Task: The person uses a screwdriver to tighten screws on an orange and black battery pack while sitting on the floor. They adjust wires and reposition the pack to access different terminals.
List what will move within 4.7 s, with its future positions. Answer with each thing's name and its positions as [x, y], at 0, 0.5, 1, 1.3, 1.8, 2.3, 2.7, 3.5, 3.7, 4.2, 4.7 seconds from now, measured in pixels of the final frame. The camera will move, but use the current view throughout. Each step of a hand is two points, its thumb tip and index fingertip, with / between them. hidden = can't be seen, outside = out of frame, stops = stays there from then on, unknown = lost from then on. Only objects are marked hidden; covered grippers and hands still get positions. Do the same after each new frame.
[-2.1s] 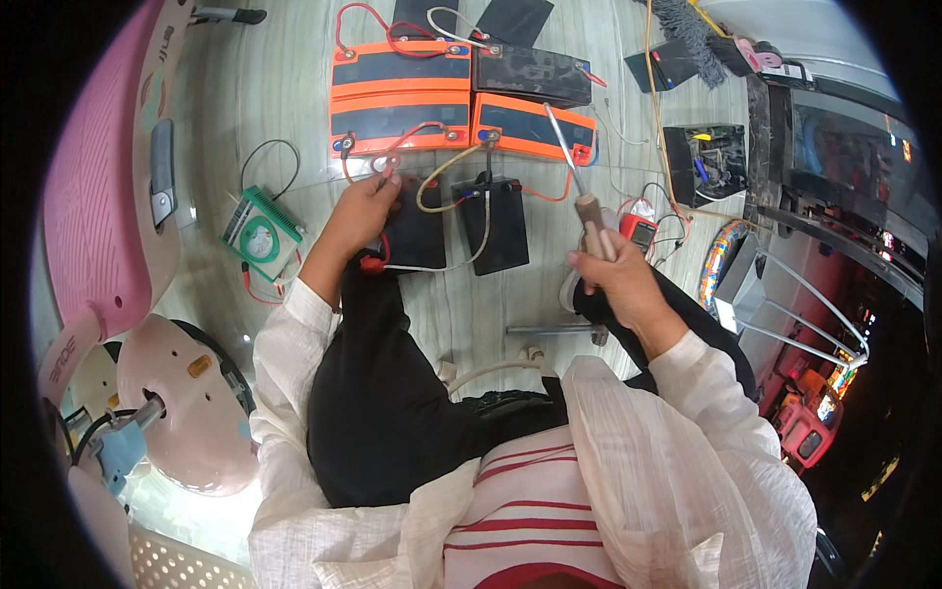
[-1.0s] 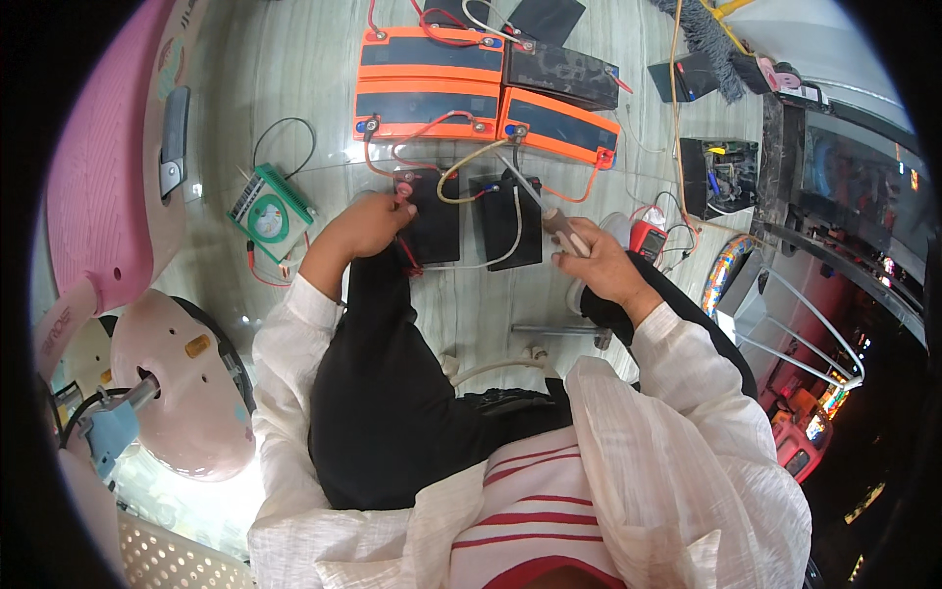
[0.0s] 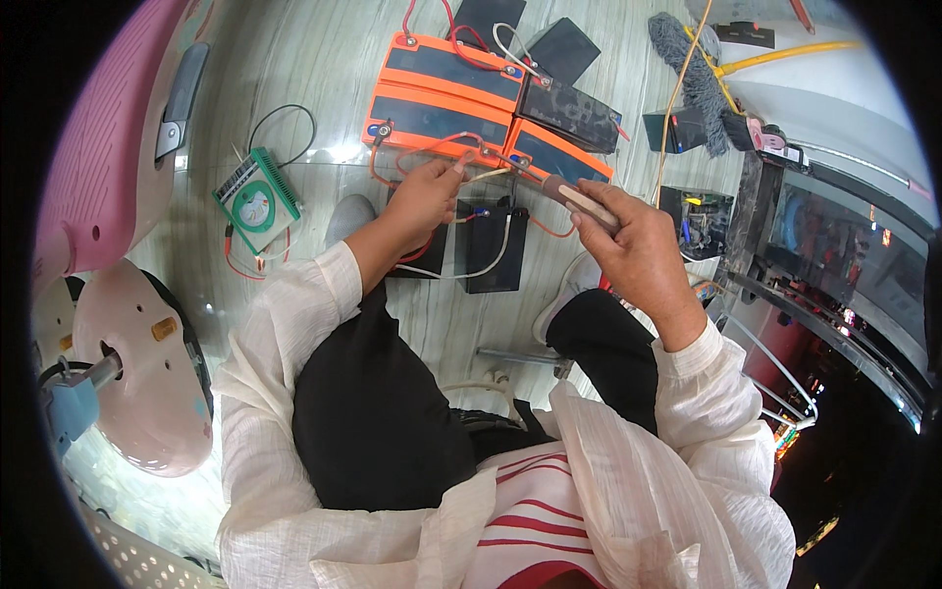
brown-handled screwdriver: [552, 186] [548, 185] [538, 151] [537, 151] [523, 147] [527, 160] stops
red wire lead with red plug: [453, 143] [452, 143] [462, 140] [466, 139] [461, 148] [470, 141] [477, 164] stops
left hand: [464, 161]/[470, 179] [466, 162]/[473, 169] [463, 148]/[461, 138] [466, 145]/[465, 124] [464, 149]/[464, 138] [469, 143]/[464, 137] [477, 169]/[470, 181] [480, 158]/[485, 180] stops
right hand: [582, 217]/[586, 186] [579, 215]/[586, 190] [550, 156]/[566, 174] [546, 133]/[560, 168] [553, 166]/[554, 145] [542, 182]/[561, 145] [552, 176]/[565, 135] [566, 181]/[577, 144] [551, 184]/[567, 145] [553, 185]/[567, 141] [562, 183]/[573, 138]

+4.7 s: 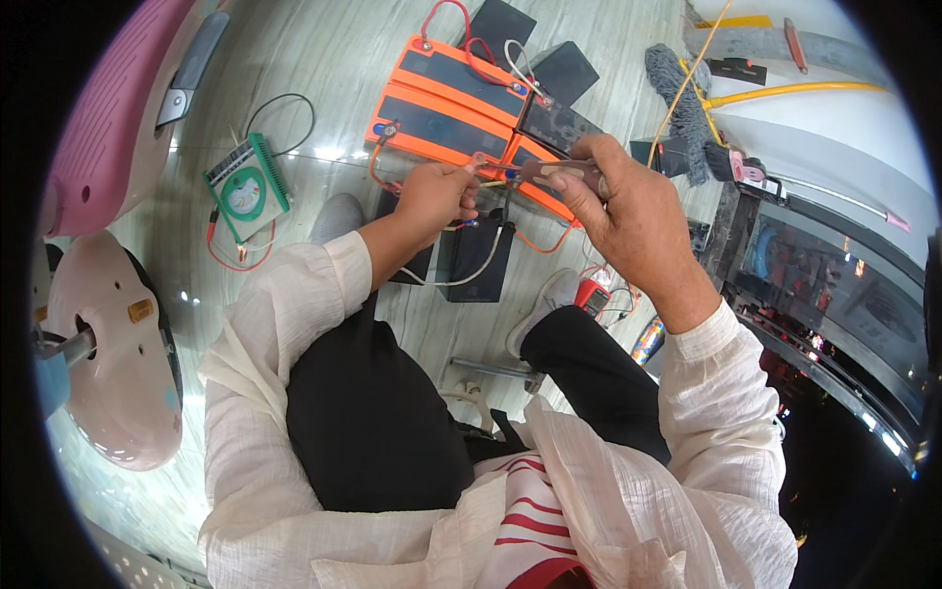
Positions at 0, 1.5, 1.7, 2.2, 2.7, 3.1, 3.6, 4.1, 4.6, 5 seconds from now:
brown-handled screwdriver: [536, 171] [538, 172] [536, 171] [537, 173] [541, 175] [549, 179] [589, 119] [509, 148] [501, 149] [493, 139]
right hand: [563, 198]/[577, 158] [558, 192]/[579, 153] [566, 187]/[582, 156] [577, 195]/[587, 166] [577, 205]/[574, 175] [596, 216]/[578, 186] [638, 155]/[624, 144] [497, 171]/[505, 162] [496, 169]/[504, 158] [486, 158]/[498, 151]

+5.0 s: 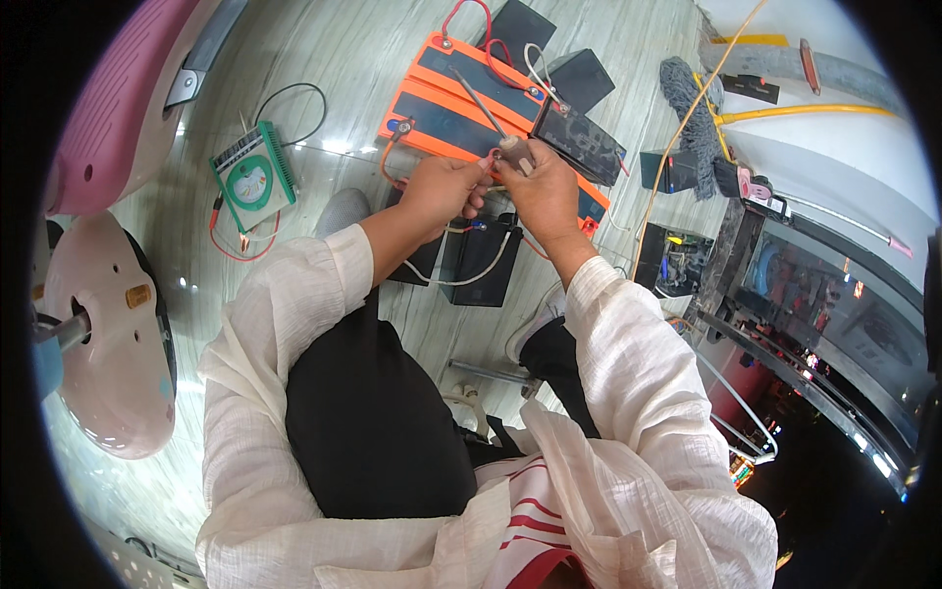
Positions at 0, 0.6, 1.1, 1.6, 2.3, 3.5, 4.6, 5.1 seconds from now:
brown-handled screwdriver: [508, 143] [521, 135] [499, 146] [525, 132] [520, 130] [521, 128] [522, 138] [530, 147]
red wire lead with red plug: [487, 165] [490, 163] [489, 170] [494, 166] [494, 166] [489, 166] [428, 229] [490, 172]
left hand: [489, 158]/[490, 185] [490, 161]/[491, 187] [490, 162]/[492, 187] [491, 163]/[494, 186] [492, 166]/[493, 189] [490, 164]/[487, 187] [478, 171]/[477, 178] [483, 168]/[486, 161]

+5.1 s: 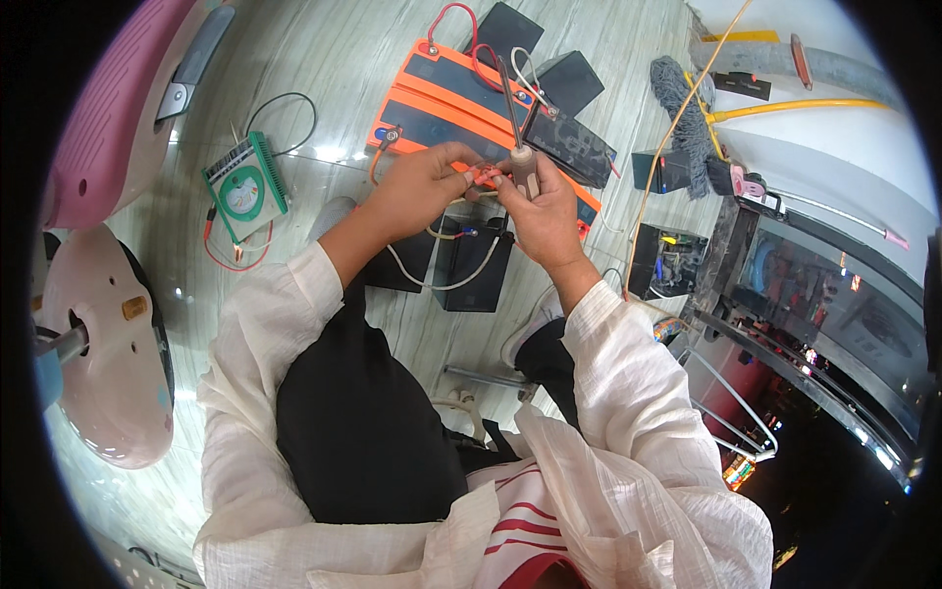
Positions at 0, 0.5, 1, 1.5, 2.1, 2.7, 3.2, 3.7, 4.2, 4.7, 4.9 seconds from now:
brown-handled screwdriver: [520, 152] [528, 151] [511, 156] [492, 151] [487, 150] [492, 143] [496, 138] [497, 135] [495, 134] [560, 152] [579, 215]
red wire lead with red plug: [480, 178] [485, 179] [486, 185] [485, 183] [455, 235] [447, 252] [444, 251] [482, 179] [471, 207] [460, 236] [457, 236]
left hand: [473, 174]/[476, 167] [479, 178]/[486, 173] [472, 189]/[478, 179] [487, 191]/[475, 193] [475, 191]/[460, 189] [476, 184]/[467, 187] [474, 181]/[465, 185] [476, 186]/[476, 169] [486, 189]/[481, 172] [489, 181]/[483, 170] [486, 178]/[483, 170]
right hand: [498, 178]/[503, 168] [500, 176]/[508, 168] [494, 186]/[499, 172] [492, 186]/[498, 176] [490, 185]/[493, 173] [488, 174]/[492, 169] [491, 171]/[503, 170] [491, 172]/[498, 170] [491, 171]/[499, 170] [566, 192]/[570, 171] [604, 251]/[602, 213]

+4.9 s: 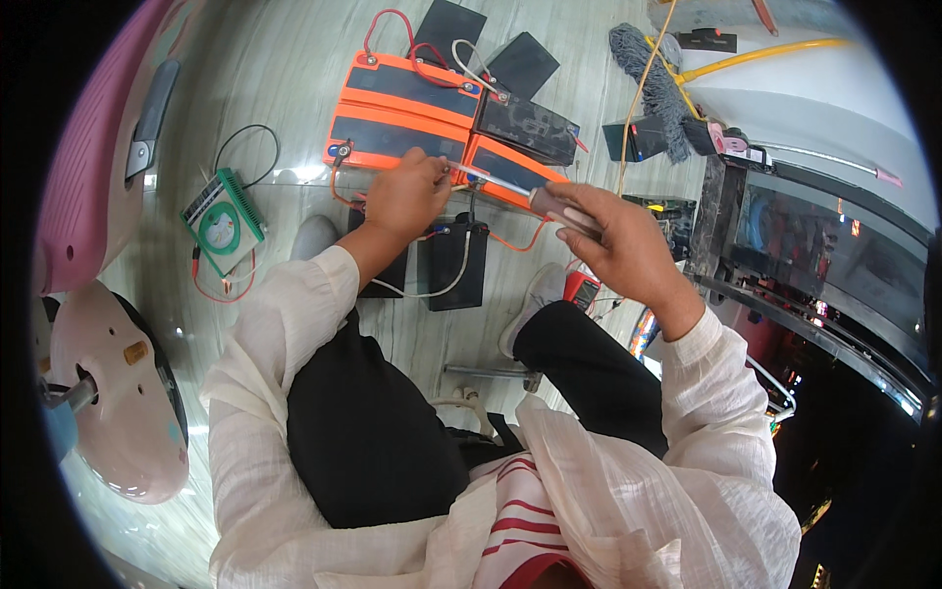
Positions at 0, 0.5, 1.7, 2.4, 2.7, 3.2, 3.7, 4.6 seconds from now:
brown-handled screwdriver: [537, 197] [524, 202] [511, 189] [496, 166] [502, 178] [490, 158] [491, 156] [485, 165]
red wire lead with red plug: [427, 237] [428, 236] [427, 238] [432, 236] [431, 236] [439, 182] [438, 185] [437, 253]
left hand: [446, 175]/[443, 168] [446, 177]/[442, 169] [448, 177]/[443, 171] [448, 180]/[445, 166] [449, 178]/[438, 169] [441, 185]/[432, 177] [433, 186]/[428, 192] [445, 190]/[441, 191]
right hand: [569, 230]/[560, 191] [554, 235]/[537, 193] [552, 220]/[524, 183] [534, 180]/[524, 166] [546, 197]/[529, 175] [514, 166]/[532, 136] [510, 162]/[532, 123] [516, 168]/[535, 132]

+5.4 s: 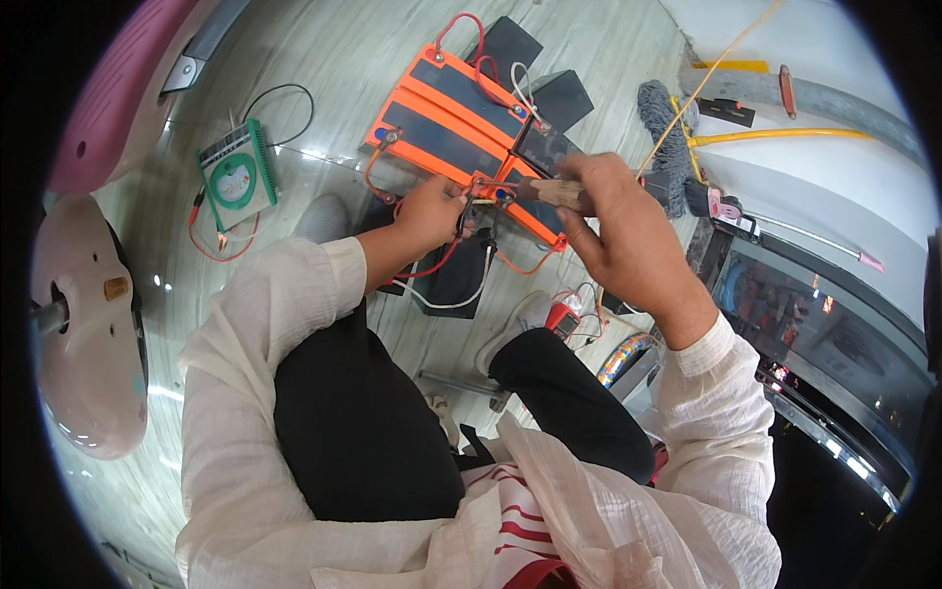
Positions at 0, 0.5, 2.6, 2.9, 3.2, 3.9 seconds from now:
red wire lead with red plug: [445, 258] [445, 259] [438, 256] [438, 255] [425, 257] [422, 262]
right hand: [555, 208]/[577, 185] [566, 199]/[587, 181] [544, 235]/[562, 208] [554, 212]/[565, 194] [557, 211]/[559, 202] [546, 193]/[558, 194]

